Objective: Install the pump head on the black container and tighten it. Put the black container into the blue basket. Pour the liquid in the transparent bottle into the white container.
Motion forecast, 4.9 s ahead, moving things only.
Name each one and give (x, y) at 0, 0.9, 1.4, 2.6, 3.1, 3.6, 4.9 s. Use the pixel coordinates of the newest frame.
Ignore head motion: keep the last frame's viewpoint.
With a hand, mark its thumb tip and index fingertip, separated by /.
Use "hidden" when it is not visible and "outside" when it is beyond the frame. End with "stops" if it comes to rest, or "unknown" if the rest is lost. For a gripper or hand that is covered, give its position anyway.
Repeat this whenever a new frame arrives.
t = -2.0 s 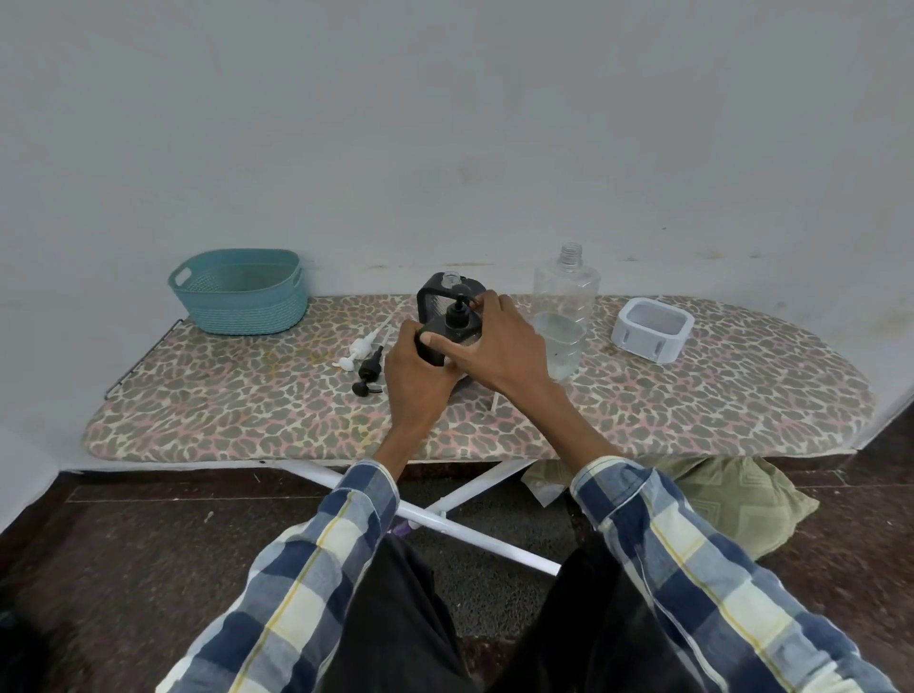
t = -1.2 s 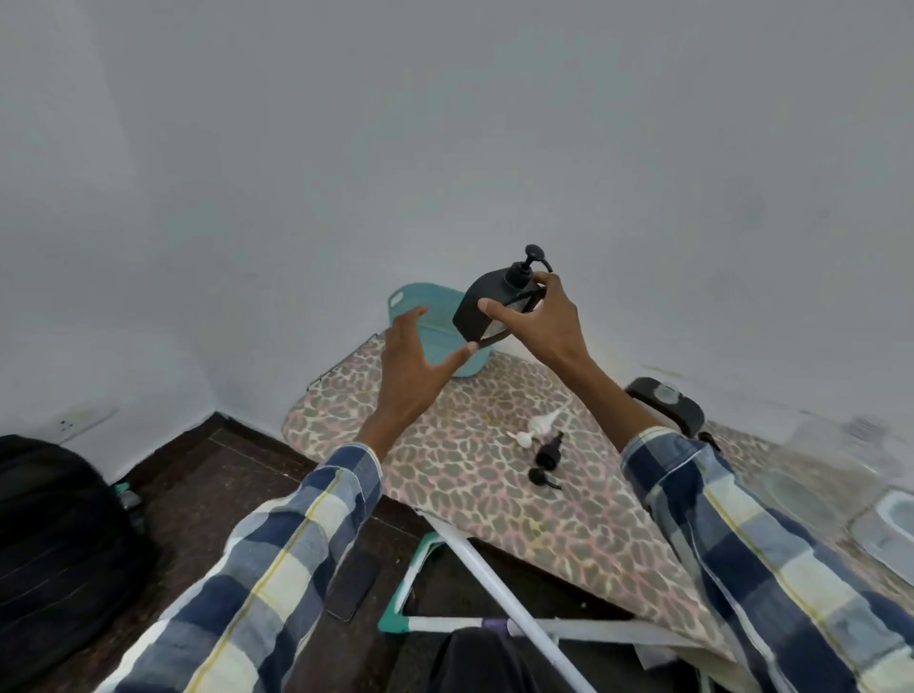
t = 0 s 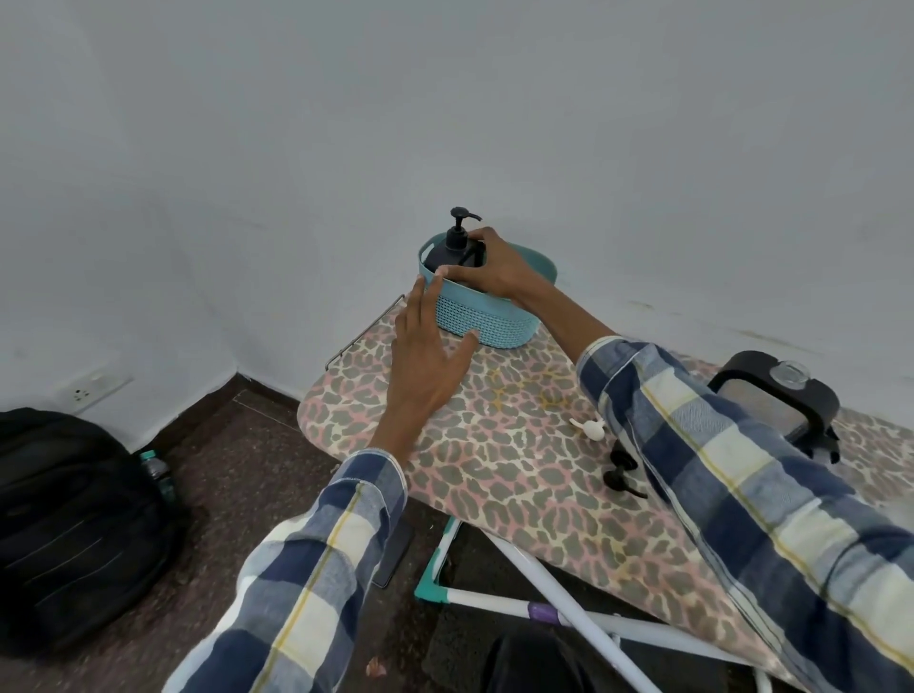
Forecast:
white square container: outside outside outside outside outside outside (735, 441)
left hand: (473, 330)/(438, 273) (551, 355)/(530, 316) (822, 459)/(822, 423) outside outside outside (807, 478)/(761, 418)
right hand: (437, 269)/(466, 240) (596, 365)/(599, 338) (907, 465)/(890, 442) outside outside outside (912, 536)/outside

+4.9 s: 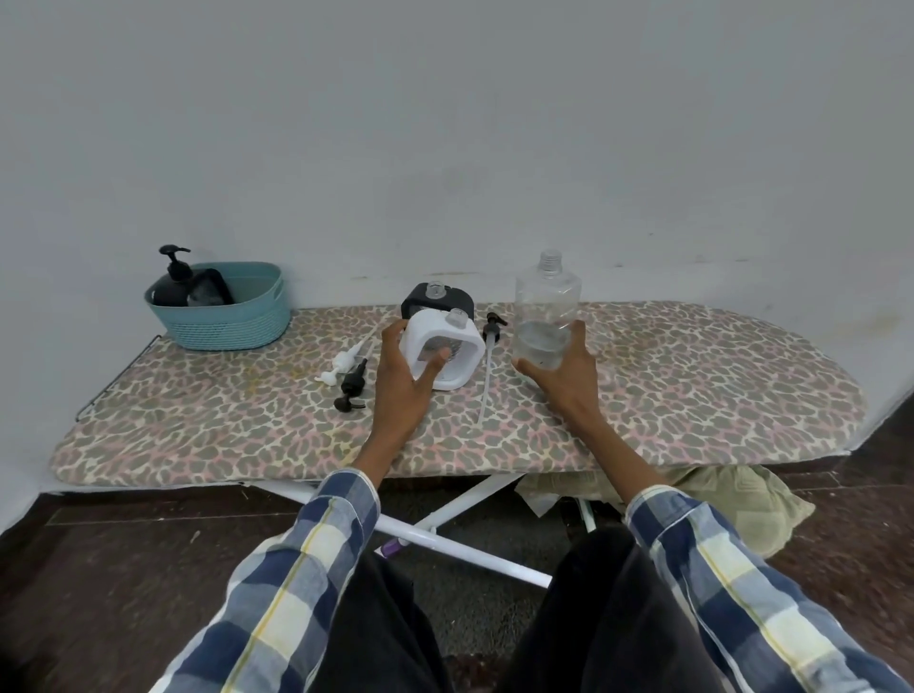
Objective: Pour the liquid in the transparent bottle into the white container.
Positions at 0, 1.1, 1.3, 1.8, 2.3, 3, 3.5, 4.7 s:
transparent plastic bottle: (546, 313) (524, 326) (523, 327) (525, 328) (524, 326) (527, 323) (530, 319) (531, 315)
right hand: (512, 359)/(559, 325) (550, 347)/(561, 314) (551, 345)/(561, 313) (554, 339)/(565, 313) (558, 339)/(566, 311) (568, 354)/(569, 305) (582, 349)/(570, 297) (586, 343)/(572, 292)

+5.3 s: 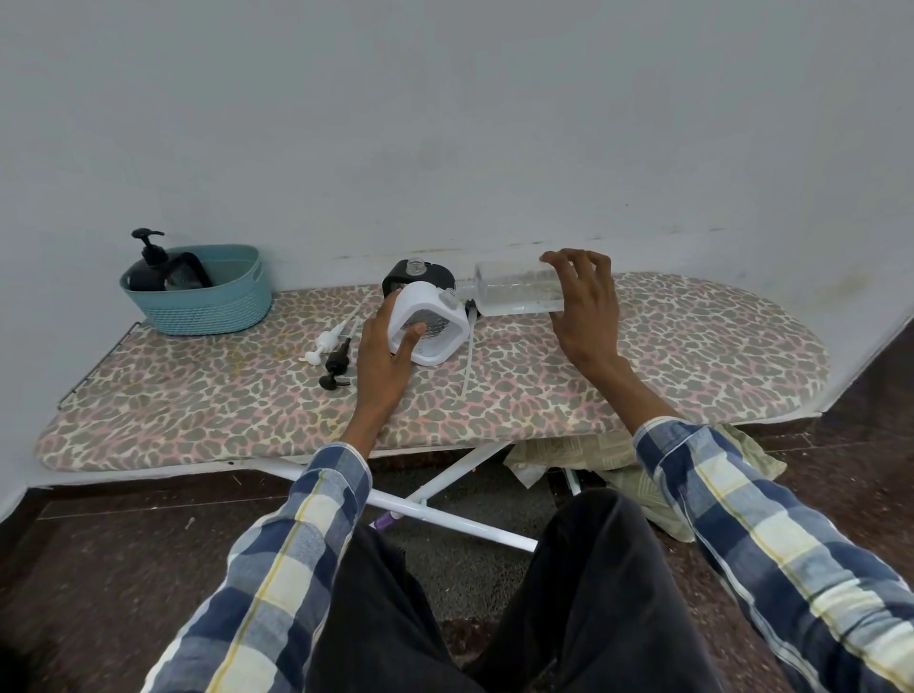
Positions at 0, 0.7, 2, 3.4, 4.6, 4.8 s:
right hand: (563, 313)/(550, 263) (561, 310)/(549, 261) (569, 305)/(549, 254) (570, 305)/(550, 255) (583, 307)/(550, 255) (585, 306)/(552, 254)

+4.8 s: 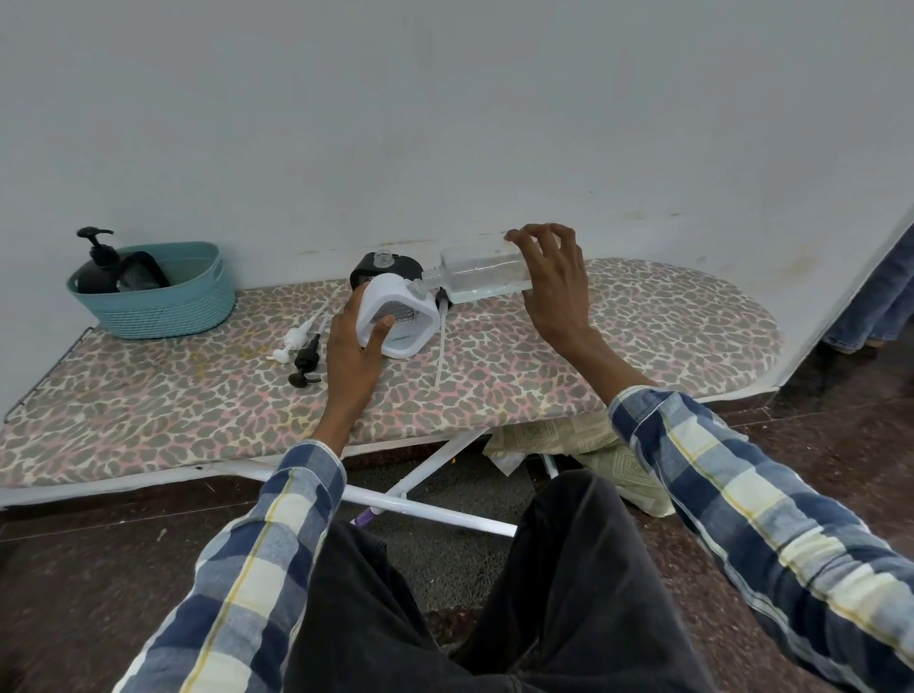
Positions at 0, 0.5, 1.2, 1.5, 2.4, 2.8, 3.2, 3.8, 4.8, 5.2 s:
transparent plastic bottle: (480, 272) (480, 271) (480, 272) (481, 272) (475, 287) (530, 264) (529, 266) (501, 275) (481, 282) (481, 278)
left hand: (389, 315)/(366, 288) (389, 315)/(368, 288) (389, 314)/(367, 286) (390, 313)/(370, 286) (389, 314)/(369, 288) (389, 318)/(372, 312) (379, 313)/(376, 314) (373, 311)/(363, 299) (375, 314)/(363, 288) (376, 314)/(362, 289)
right hand: (552, 292)/(518, 241) (558, 290)/(518, 242) (558, 291)/(518, 242) (559, 292)/(519, 242) (509, 319)/(512, 272) (494, 305)/(541, 281) (494, 307)/(545, 278) (494, 315)/(526, 271) (512, 318)/(508, 259) (518, 310)/(509, 252)

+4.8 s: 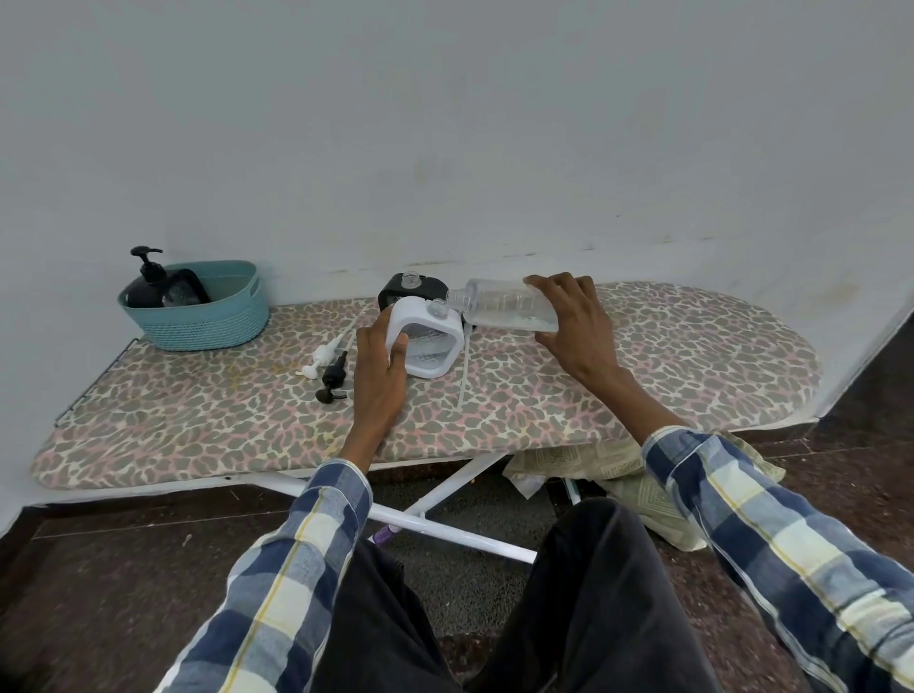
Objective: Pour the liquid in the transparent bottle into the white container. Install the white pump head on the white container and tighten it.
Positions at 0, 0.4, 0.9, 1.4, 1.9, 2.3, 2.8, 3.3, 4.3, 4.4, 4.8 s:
transparent plastic bottle: (506, 304) (506, 301) (507, 298) (507, 294) (505, 291) (505, 290) (505, 289) (499, 307) (552, 295) stops
left hand: (401, 334)/(390, 309) (402, 334)/(390, 309) (403, 335)/(390, 310) (403, 335)/(391, 309) (402, 335)/(391, 310) (403, 335)/(391, 308) (403, 334)/(391, 309) (400, 335)/(388, 317) (395, 338)/(388, 329) (395, 337)/(387, 328) (388, 336)/(378, 327)
right hand: (536, 341)/(534, 283) (542, 333)/(535, 276) (550, 324)/(536, 270) (559, 318)/(536, 266) (565, 316)/(535, 263) (569, 313)/(535, 261) (569, 311)/(535, 259) (526, 344)/(532, 293) (534, 325)/(572, 308) (510, 327)/(537, 311) (411, 353)/(436, 321)

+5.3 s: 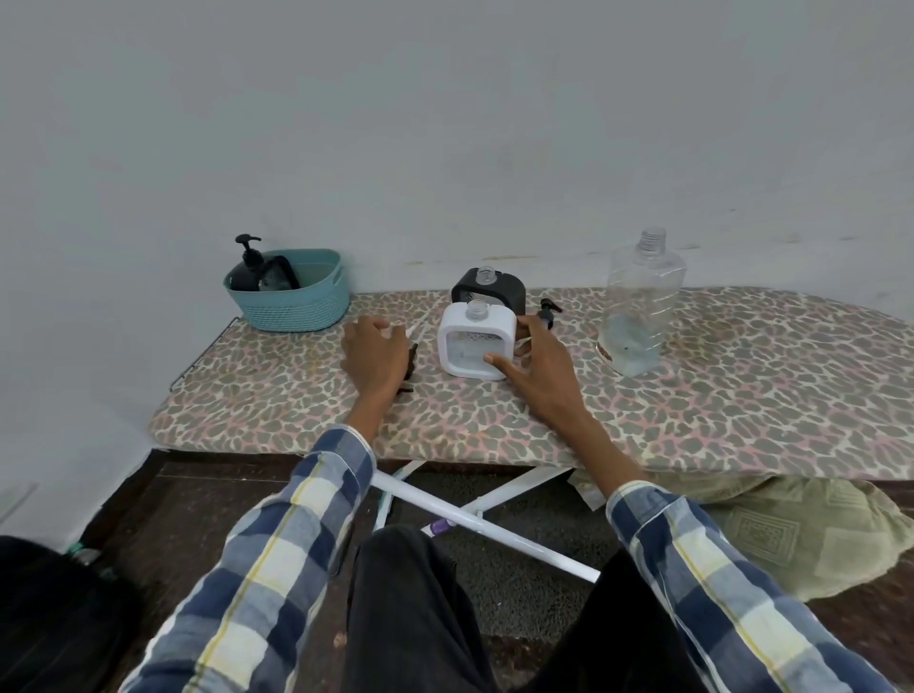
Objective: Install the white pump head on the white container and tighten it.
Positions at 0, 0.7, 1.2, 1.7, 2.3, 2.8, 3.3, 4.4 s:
white pump head: (396, 338) (398, 326) (403, 290) (406, 273) (481, 292) stops
left hand: (392, 328)/(388, 327) (401, 331)/(388, 329) (408, 301)/(400, 287) (405, 276)/(405, 270) (489, 305)/(476, 291) (479, 308)/(472, 299) (465, 308)/(473, 295) (482, 310)/(466, 293)

